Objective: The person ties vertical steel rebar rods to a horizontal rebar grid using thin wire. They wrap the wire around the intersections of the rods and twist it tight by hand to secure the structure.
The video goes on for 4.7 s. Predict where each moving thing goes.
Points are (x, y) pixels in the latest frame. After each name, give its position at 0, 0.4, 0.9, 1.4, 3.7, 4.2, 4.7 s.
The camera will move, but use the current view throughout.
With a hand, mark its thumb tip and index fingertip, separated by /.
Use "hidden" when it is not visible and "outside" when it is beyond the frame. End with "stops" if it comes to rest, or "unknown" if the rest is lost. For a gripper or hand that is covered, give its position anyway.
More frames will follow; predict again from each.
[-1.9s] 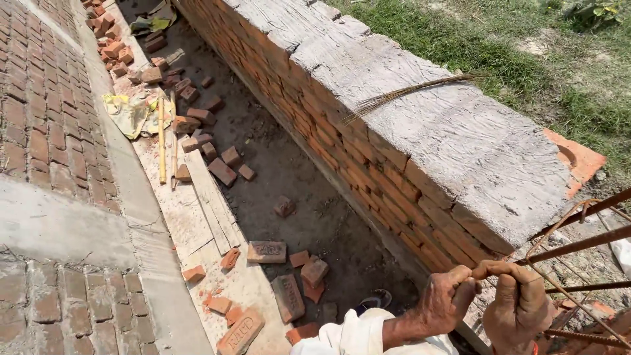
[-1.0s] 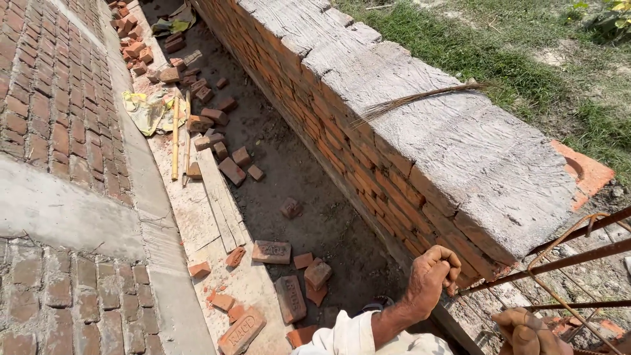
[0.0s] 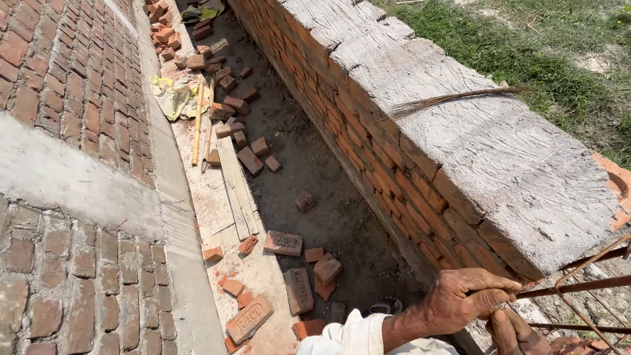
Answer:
short piece of thin binding wire: (503, 304) (503, 306) (497, 299) (500, 308) hidden (501, 339) (507, 351)
left hand: (501, 297)/(509, 291) (497, 300)/(507, 293) (490, 291)/(501, 280) (480, 292)/(489, 290) unknown
right hand: (500, 314)/(491, 308) (497, 319)/(490, 313) (500, 328)/(499, 311) (480, 322)/(484, 305) outside/(497, 343) outside/(508, 353) outside

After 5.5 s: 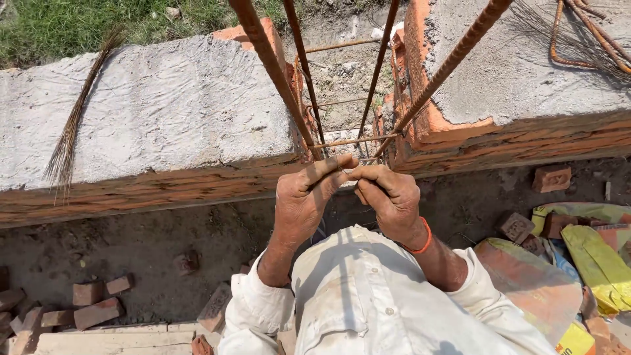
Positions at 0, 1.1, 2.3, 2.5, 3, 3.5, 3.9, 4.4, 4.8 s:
short piece of thin binding wire: (349, 172) (370, 141) (354, 170) (364, 179) (355, 176) (353, 174) (352, 178) (338, 174) (339, 181)
left hand: (342, 174)/(345, 155) (229, 62)/(233, 58) (329, 189)/(341, 171) (340, 191)/(358, 170) (340, 191)/(338, 176) (343, 188)/(346, 169) (344, 185)/(344, 171) (323, 151)/(334, 145) (319, 164)/(330, 163)
right hand: (364, 178)/(354, 173) (382, 165)/(375, 140) (376, 175)/(370, 160) (383, 192)/(375, 177) (377, 181)/(374, 168) (365, 181)/(364, 168) (358, 182)/(356, 171) (344, 183)/(343, 177) (355, 193)/(345, 194)

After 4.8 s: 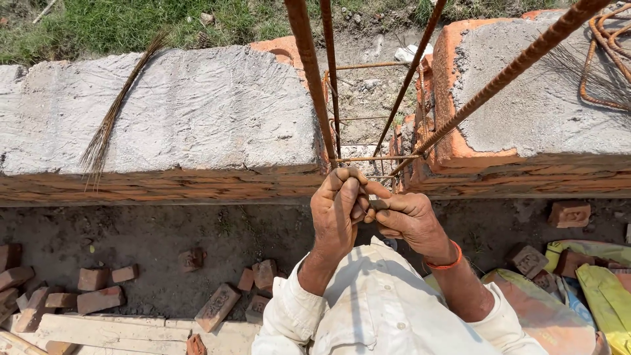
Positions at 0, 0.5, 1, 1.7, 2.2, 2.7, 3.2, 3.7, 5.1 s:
short piece of thin binding wire: (367, 199) (356, 221) (355, 215) (383, 169) (365, 110) (352, 61) (345, 58) (349, 55) (342, 65)
left hand: (349, 181)/(360, 181) (344, 205)/(351, 206) (344, 193)/(348, 195) (303, 160)/(310, 155) (305, 37)/(308, 40) (320, 14)/(321, 18) (329, 3)/(324, 9) outside/(337, 2) (324, 42)/(331, 42)
right hand: (381, 212)/(370, 211) (368, 231)/(356, 231) (363, 221)/(358, 224) (399, 197)/(392, 178) (385, 117)/(381, 119) (368, 90)/(366, 94) (360, 68)/(359, 78) (362, 62)/(365, 71) (358, 67)/(365, 80)

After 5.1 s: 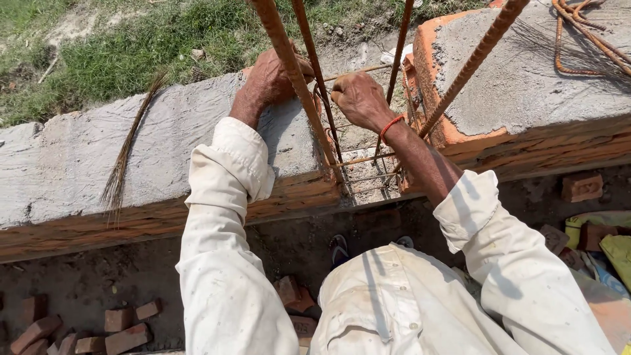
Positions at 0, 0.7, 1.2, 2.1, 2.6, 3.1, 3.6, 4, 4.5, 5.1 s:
left hand: (303, 71)/(309, 70) (305, 84)/(302, 68) (317, 81)/(310, 77) (323, 68)/(301, 64) (300, 68)/(293, 70) (288, 58)/(287, 67) (308, 50)/(300, 47) (310, 53)/(304, 44) (308, 55)/(302, 49) (304, 46)/(301, 43)
right hand: (338, 90)/(347, 101) (307, 75)/(321, 105) (309, 72)/(318, 84) (309, 76)/(305, 73) (313, 76)/(306, 71) (315, 78)/(308, 71) (318, 75)/(318, 80) (326, 74)/(325, 68) (317, 81)/(316, 80) (316, 74)/(314, 72)

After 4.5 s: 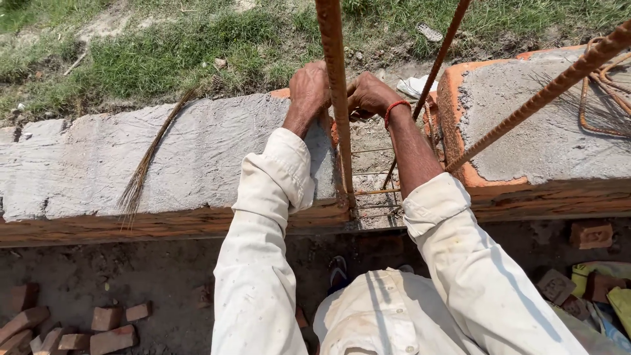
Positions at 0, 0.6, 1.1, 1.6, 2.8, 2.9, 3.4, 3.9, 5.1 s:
left hand: (335, 80)/(330, 73) (332, 71)/(330, 68) (349, 93)/(334, 94) (345, 82)/(325, 83) (337, 85)/(321, 83) (329, 85)/(322, 76) (330, 64)/(325, 70) (334, 83)/(325, 87) (333, 85)/(322, 88)
right hand: (342, 107)/(340, 105) (341, 99)/(339, 98) (342, 101)/(342, 99) (341, 91)/(341, 92) (341, 79)/(360, 90) (344, 81)/(358, 89) (344, 89)/(345, 94) (354, 87)/(349, 93) (341, 95)/(352, 93)

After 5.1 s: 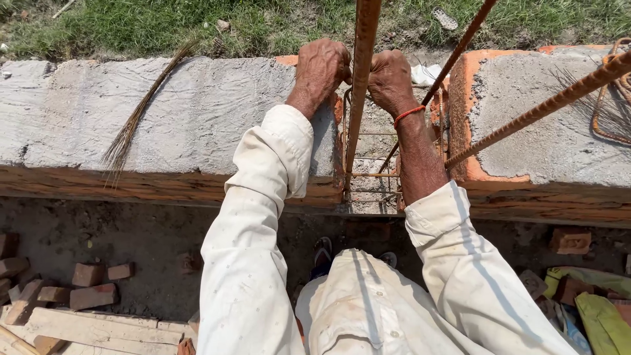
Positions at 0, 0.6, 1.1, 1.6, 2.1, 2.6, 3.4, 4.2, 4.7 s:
short piece of thin binding wire: hidden (356, 81) (354, 78) (353, 78) (354, 80) (351, 88) (341, 94) (342, 91) (344, 97)
left hand: (349, 62)/(337, 63) (354, 69)/(337, 62) (353, 64)/(348, 65) (362, 69)/(352, 72) (355, 70)/(350, 75) (344, 80)/(346, 82) (334, 79)/(330, 84) (333, 78)/(331, 82) (334, 71)/(334, 76)
right hand: (356, 73)/(368, 72) (353, 71)/(354, 68) (360, 75)/(354, 71) (354, 76)/(354, 75) (360, 82)/(354, 76) (361, 84)/(355, 77) (344, 90)/(349, 89) (360, 71)/(357, 75) (357, 95)/(357, 103)

